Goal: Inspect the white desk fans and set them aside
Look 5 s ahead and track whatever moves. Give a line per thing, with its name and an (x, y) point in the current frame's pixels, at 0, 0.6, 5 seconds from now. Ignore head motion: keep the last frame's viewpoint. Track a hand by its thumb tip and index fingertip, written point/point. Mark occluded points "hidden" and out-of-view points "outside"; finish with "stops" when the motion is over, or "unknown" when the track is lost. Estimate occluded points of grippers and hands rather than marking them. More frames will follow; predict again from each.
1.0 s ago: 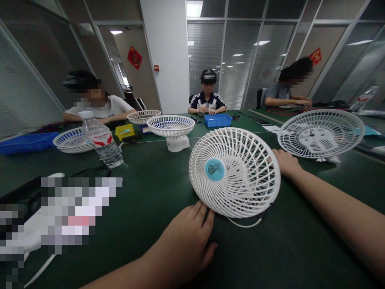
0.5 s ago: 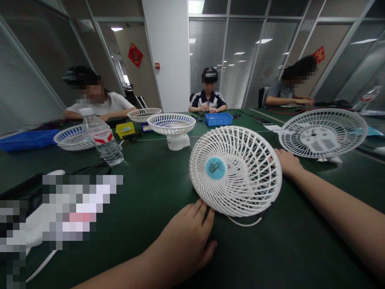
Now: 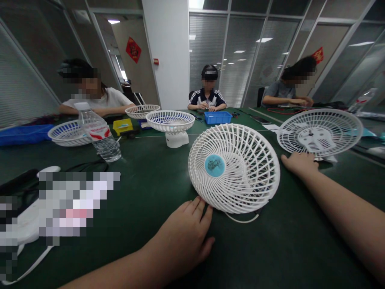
white desk fan body: (318, 134) (298, 135) (247, 121)
right hand: (283, 155)/(297, 156) (264, 156)/(270, 155) (259, 223)/(245, 186)

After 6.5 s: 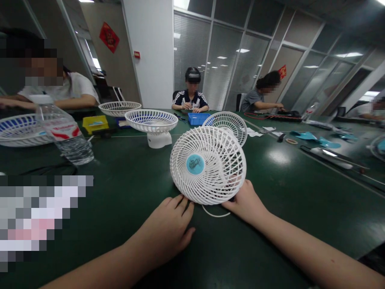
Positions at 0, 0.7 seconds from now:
white desk fan body with cord: (214, 169) (237, 182)
white spiral fan grille with blue center: (204, 165) (228, 177)
left hand: (193, 228)/(195, 204) (202, 251)/(205, 215)
right hand: (221, 197)/(218, 183) (241, 208)/(237, 196)

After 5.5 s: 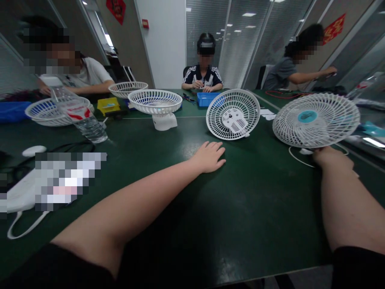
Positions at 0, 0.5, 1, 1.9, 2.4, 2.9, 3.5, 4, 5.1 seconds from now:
white desk fan body: (233, 116) (231, 120) (203, 168) (197, 173) (201, 167) (204, 161) (210, 157) stops
white spiral fan grille with blue center: (313, 119) (313, 120) (312, 121) (312, 121) (314, 121) (307, 117) (273, 118) (245, 118) (203, 152)
left hand: (226, 161)/(225, 151) (235, 163)/(227, 148) (183, 222)/(195, 209) (180, 212)/(185, 213) unknown

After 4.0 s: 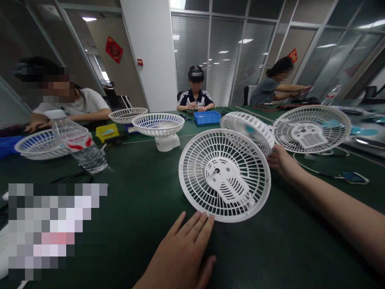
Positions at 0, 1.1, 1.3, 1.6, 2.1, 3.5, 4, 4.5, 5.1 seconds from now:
white desk fan body with cord: (310, 132) (310, 132) (310, 132) (310, 132) (310, 132) hidden hidden (240, 128) (240, 128)
white spiral fan grille with blue center: (248, 131) (220, 169) (220, 170) (219, 170) (219, 170) (219, 170) (219, 170) (218, 171) (219, 177)
left hand: (207, 259)/(218, 218) (186, 198)/(178, 180) (188, 201)/(181, 179) (185, 200)/(171, 178) (192, 225)/(201, 191) (185, 202)/(180, 186) (185, 201)/(180, 186) (190, 206)/(180, 182) (189, 205)/(178, 178)
right hand: (270, 145)/(261, 148) (255, 202)/(261, 168) (254, 203)/(260, 168) (270, 195)/(286, 163) (261, 153)/(261, 163) unknown

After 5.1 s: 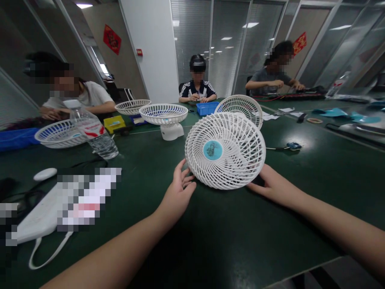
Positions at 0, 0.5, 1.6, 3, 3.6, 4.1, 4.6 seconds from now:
white desk fan body with cord: (239, 110) (239, 110) (239, 110) (225, 148) (224, 149) (228, 154) (228, 154)
white desk fan body: (231, 154) (292, 171) (334, 121) (315, 120) stops
white spiral fan grille with blue center: (221, 151) (281, 163) (332, 113) (316, 111) (295, 94) (283, 84) (224, 149)
left hand: (195, 182)/(185, 161) (197, 184)/(196, 169) (219, 188)/(221, 183) (207, 201)/(216, 189) (203, 191)/(210, 185) (188, 170)/(189, 158) (182, 161)/(188, 156)
right hand: (247, 186)/(241, 168) (291, 206)/(286, 189) (325, 142)/(335, 142) unknown

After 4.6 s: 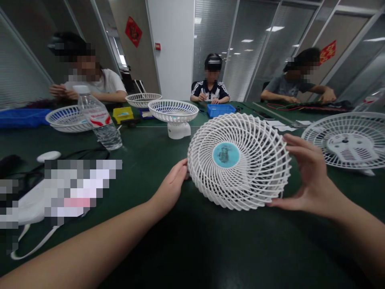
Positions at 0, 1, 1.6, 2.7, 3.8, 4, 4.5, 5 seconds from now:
white desk fan body with cord: (241, 170) (241, 170) (241, 170) (244, 165) (248, 166) stops
white spiral fan grille with blue center: (235, 159) (228, 159) stops
left hand: (186, 165)/(192, 160) (195, 172)/(194, 161) stops
right hand: (269, 203)/(287, 148) (258, 203)/(273, 154) (257, 204)/(274, 156) (255, 205)/(280, 159) (266, 196)/(279, 147) (267, 199)/(280, 146) (267, 198)/(277, 163) (269, 190)/(280, 151)

